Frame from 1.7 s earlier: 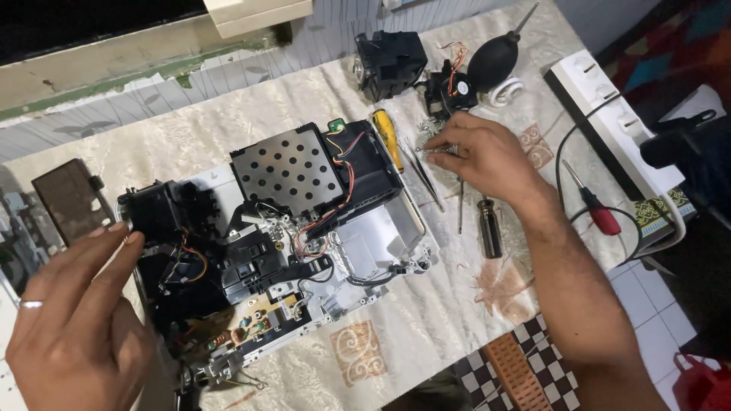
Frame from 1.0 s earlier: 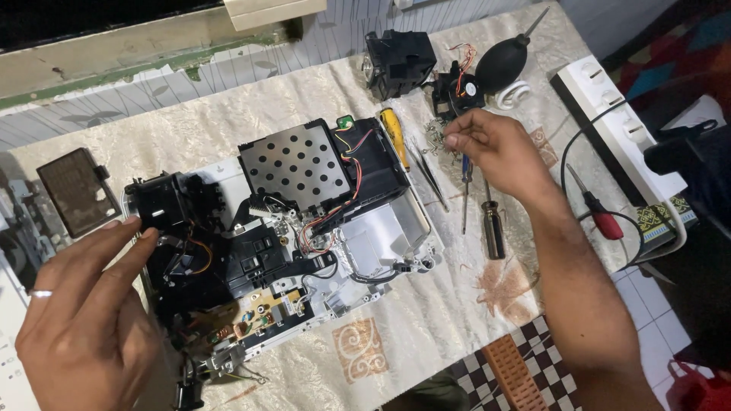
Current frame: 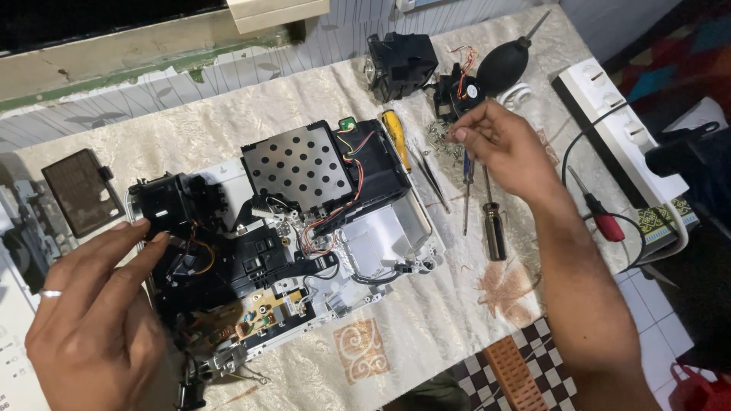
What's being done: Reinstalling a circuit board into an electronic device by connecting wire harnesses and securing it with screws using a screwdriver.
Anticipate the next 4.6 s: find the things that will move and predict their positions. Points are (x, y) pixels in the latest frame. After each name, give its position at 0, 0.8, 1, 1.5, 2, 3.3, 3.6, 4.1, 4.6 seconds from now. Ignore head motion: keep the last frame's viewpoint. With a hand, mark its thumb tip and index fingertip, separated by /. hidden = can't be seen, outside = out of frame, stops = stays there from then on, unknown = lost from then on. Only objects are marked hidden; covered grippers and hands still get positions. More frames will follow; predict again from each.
yellow-handled screwdriver: (404, 160) (405, 161) (418, 152) (369, 128) (260, 143) (225, 121) (220, 144) (320, 24) (355, 52)
small metal screw: (450, 136) hidden hidden hidden (236, 253) (174, 187) (165, 180) (167, 191) (207, 185)
left hand: (117, 287)/(163, 241) (132, 281)/(172, 246) (124, 294)/(167, 254) (203, 320)/(223, 288) (222, 288)/(234, 263) (173, 199)/(178, 162) (157, 194)/(171, 156) (143, 193)/(175, 180) (212, 204)/(209, 177)
right hand: (461, 137)/(458, 132) (436, 200)/(424, 200) (434, 178)/(446, 182) (409, 177)/(436, 172) (242, 228)/(265, 219) (214, 212)/(188, 189) (240, 214)/(191, 187) (287, 98)/(287, 40) (284, 105)/(291, 87)

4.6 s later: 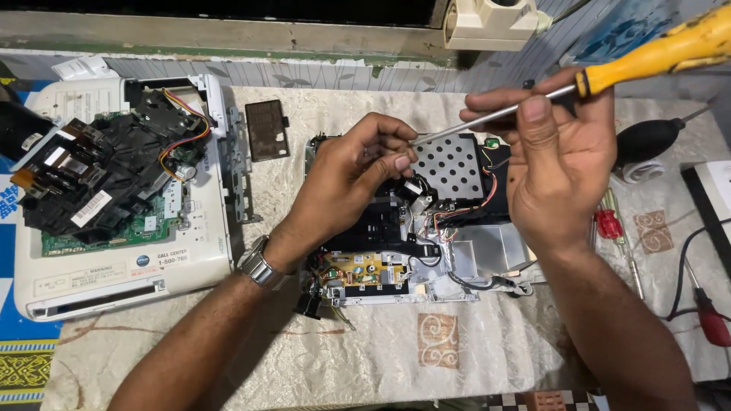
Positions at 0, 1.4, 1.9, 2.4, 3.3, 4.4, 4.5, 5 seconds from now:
yellow-handled screwdriver: (596, 78) (438, 117) (426, 127) (422, 142) (418, 139) (413, 139) (413, 132) (402, 137)
left hand: (405, 160)/(412, 140) (377, 163)/(394, 143) (376, 167)/(386, 156) (412, 167)/(410, 131) (415, 175)/(410, 131) (393, 235)/(374, 238) (390, 242)/(377, 240) (389, 234)/(379, 243)
right hand: (531, 99)/(541, 88) (413, 147)/(417, 135) (403, 156)/(407, 146) (407, 165)/(416, 155) (393, 109)/(452, 83) (376, 147)/(418, 118) (394, 151)/(406, 104) (400, 148)/(407, 103)

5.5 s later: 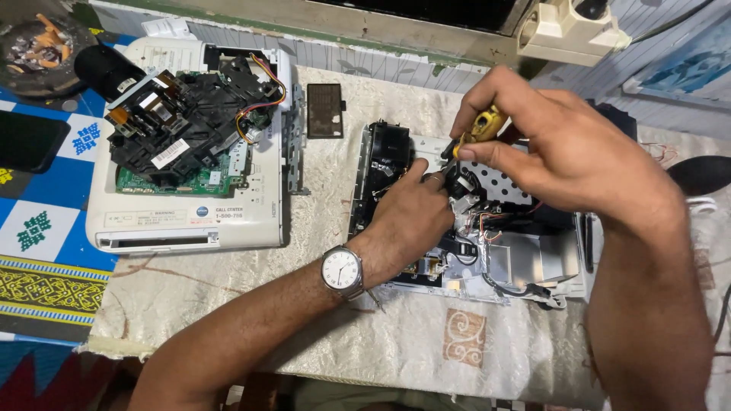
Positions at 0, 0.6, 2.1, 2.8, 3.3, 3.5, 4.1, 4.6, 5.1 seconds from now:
yellow-handled screwdriver: (471, 137) (484, 142) hidden hidden hidden (685, 128) (708, 157) (701, 151) (707, 157)
left hand: (433, 240)/(423, 238) (430, 249)/(418, 242) (425, 222)/(434, 225) (420, 225)/(430, 228) (419, 228)/(420, 229) (402, 230)/(398, 230) (413, 221)/(434, 207) (417, 223)/(440, 207) (415, 231)/(441, 208)
right hand: (468, 156)/(468, 124) (467, 156)/(482, 118) unknown

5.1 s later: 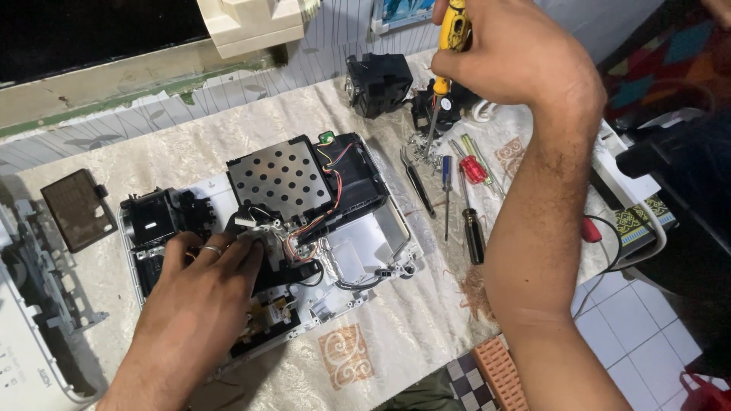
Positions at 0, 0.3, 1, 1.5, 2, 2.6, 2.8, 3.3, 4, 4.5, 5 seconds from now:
yellow-handled screwdriver: (442, 82) (439, 83) (463, 68) (413, 128) (355, 151) (343, 151) (304, 168) (317, 162) (213, 162) (175, 146) (138, 146)
small metal screw: hidden hidden (413, 146) (304, 230) (263, 244) (223, 242) (210, 246) (212, 243) (149, 250) (135, 229) (123, 229)
left hand: (239, 290)/(256, 250) (249, 299)/(257, 249) (276, 269)/(289, 233) (298, 262)/(285, 229) (274, 244)/(278, 234) (230, 241)/(213, 249) (221, 243)/(214, 247) (206, 244)/(208, 246) (139, 243)/(164, 219) (146, 250)/(167, 204) (155, 250)/(170, 209)
right hand: (441, 62)/(445, 27) (439, 62)/(444, 29) (478, 45)/(485, 33) (445, 97)/(445, 57) (371, 114)/(369, 97) (374, 128)/(360, 90) (330, 144)/(325, 107) (336, 140)/(331, 112) (211, 125)/(223, 57) (169, 120)/(171, 55) (115, 122)/(109, 51)

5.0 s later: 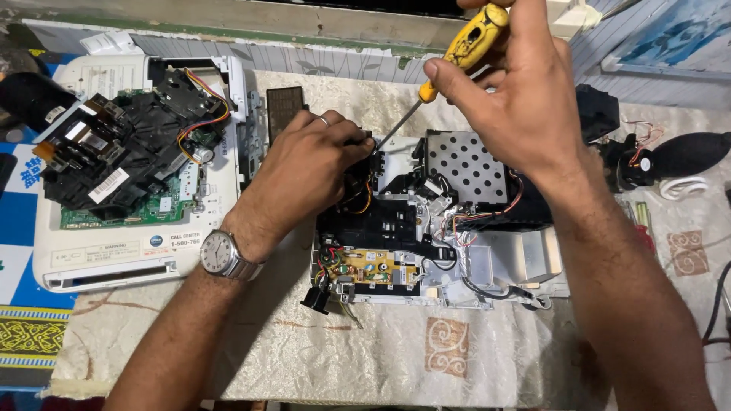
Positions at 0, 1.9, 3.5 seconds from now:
yellow-handled screwdriver: (432, 88) (384, 84) (391, 85)
right hand: (430, 62)/(474, 5) (369, 56)/(392, 27) (360, 93)/(413, 44)

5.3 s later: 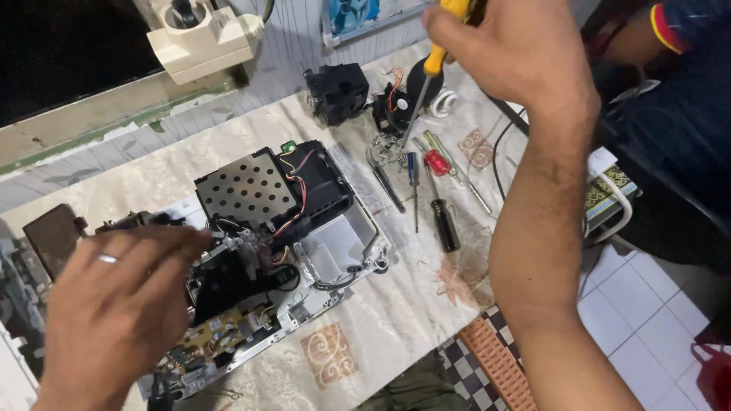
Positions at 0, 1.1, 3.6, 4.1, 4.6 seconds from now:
yellow-handled screwdriver: (434, 62) (397, 95) hidden hidden hidden
left hand: (176, 267)/(207, 236) (317, 331)/(326, 283) (233, 242)/(205, 216) (262, 274)/(250, 274) (235, 285)/(236, 312)
right hand: (425, 32)/(456, 33) (399, 77)/(394, 51) unknown

